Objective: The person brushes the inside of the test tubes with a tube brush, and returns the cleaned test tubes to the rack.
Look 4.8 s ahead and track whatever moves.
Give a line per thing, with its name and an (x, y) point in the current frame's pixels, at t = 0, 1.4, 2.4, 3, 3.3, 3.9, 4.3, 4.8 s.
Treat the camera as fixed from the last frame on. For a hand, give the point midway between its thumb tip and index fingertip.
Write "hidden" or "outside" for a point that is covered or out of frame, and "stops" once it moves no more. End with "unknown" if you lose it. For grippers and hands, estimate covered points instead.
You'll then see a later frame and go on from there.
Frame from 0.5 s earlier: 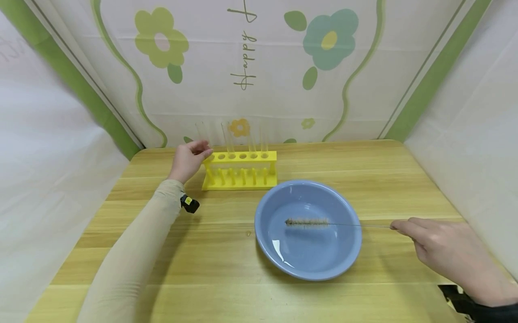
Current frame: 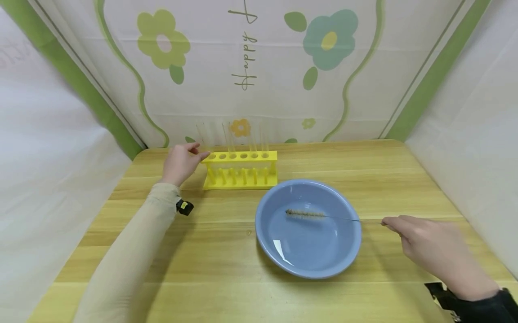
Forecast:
wire test tube brush: (339, 218) (329, 220) (348, 212) (341, 221) (341, 225) (335, 226) (324, 224) (313, 222)
clear glass test tube: (231, 151) (228, 142) (230, 181) (233, 197) (237, 202) (241, 205) stops
left hand: (204, 149) (233, 137) (242, 185) (246, 201) (247, 205) (251, 206) (253, 205) (259, 202)
right hand: (394, 225) (378, 227) (407, 230) (407, 237) (408, 237) (401, 240) (387, 240) (371, 237)

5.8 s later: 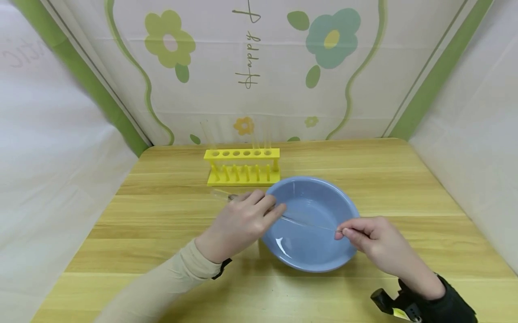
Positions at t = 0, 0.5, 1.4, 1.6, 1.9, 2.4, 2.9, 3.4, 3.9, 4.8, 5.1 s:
wire test tube brush: (285, 217) (275, 214) (267, 209) (267, 209) (270, 207) (276, 208) (284, 211) (294, 213) (302, 214) (314, 216) (316, 218)
clear glass test tube: (260, 208) (265, 210) (259, 204) (258, 205) (259, 204) (257, 205) (254, 206) (251, 206) stops
left hand: (276, 206) (281, 207) (274, 202) (273, 201) (272, 201) (271, 209) (268, 213) (265, 211) (263, 212) stops
right hand: (342, 238) (329, 238) (318, 236) (317, 230) (323, 224) (333, 223) (344, 223) (360, 222) (377, 223) (390, 228) (393, 230)

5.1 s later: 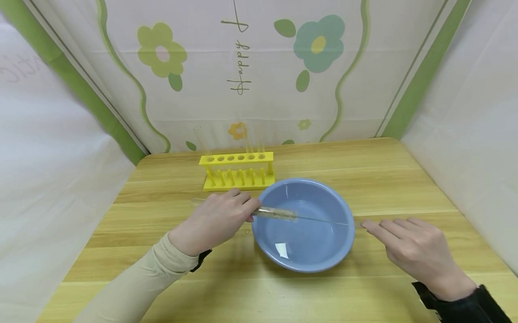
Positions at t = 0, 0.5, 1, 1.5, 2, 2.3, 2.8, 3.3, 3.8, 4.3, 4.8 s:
wire test tube brush: (308, 218) (308, 221) (306, 225) (302, 225) (283, 225) (273, 221) (267, 219) (265, 219) (269, 217) (276, 218) (282, 221)
clear glass test tube: (242, 208) (243, 207) (245, 207) (245, 206) (255, 211) (261, 213) (258, 213) (256, 215) (253, 213) (250, 213) (247, 214)
left hand: (254, 216) (256, 212) (254, 205) (259, 206) (270, 210) (276, 214) (272, 212) (270, 212) (267, 217) (264, 220) (261, 221)
right hand: (381, 227) (373, 240) (370, 248) (360, 248) (341, 258) (330, 259) (319, 252) (317, 238) (326, 234) (340, 230) (347, 230)

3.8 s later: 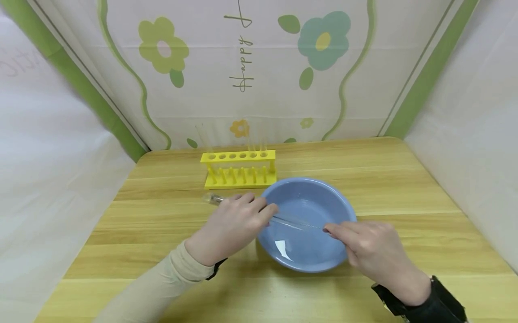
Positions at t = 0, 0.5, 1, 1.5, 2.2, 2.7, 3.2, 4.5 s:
wire test tube brush: (273, 216) (280, 217) (285, 220) (294, 221) (303, 223) (308, 224) (310, 224) (303, 231)
clear glass test tube: (256, 212) (253, 212) (250, 213) (246, 213) (243, 210) stops
left hand: (270, 216) (267, 219) (264, 220) (261, 220) (258, 217) (256, 218) (254, 216) (250, 209)
right hand: (331, 234) (345, 230) (352, 230) (363, 231) (376, 234) (381, 235) (386, 237) (366, 256)

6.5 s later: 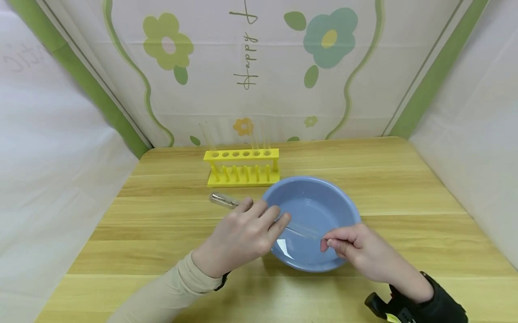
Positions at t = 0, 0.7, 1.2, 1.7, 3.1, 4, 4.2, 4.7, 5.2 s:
wire test tube brush: (271, 222) (274, 216) (284, 215) (290, 217) (308, 221) (364, 213) (362, 214) (356, 212) (351, 214)
clear glass test tube: (263, 216) (259, 210) (252, 209) (249, 209) (245, 209) (216, 192) (226, 188) (232, 179) (220, 138)
left hand: (278, 213) (271, 209) (268, 213) (264, 216) (256, 216) (232, 197) (240, 195) (241, 183) (224, 134)
right hand: (327, 250) (333, 233) (348, 228) (359, 229) (378, 231) (441, 224) (437, 223) (427, 224) (416, 224)

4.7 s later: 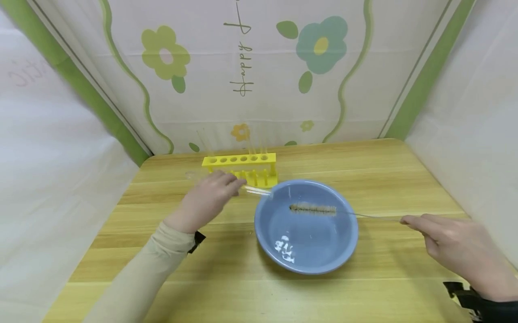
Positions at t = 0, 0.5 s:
clear glass test tube: (229, 184) (217, 144)
left hand: (238, 188) (220, 140)

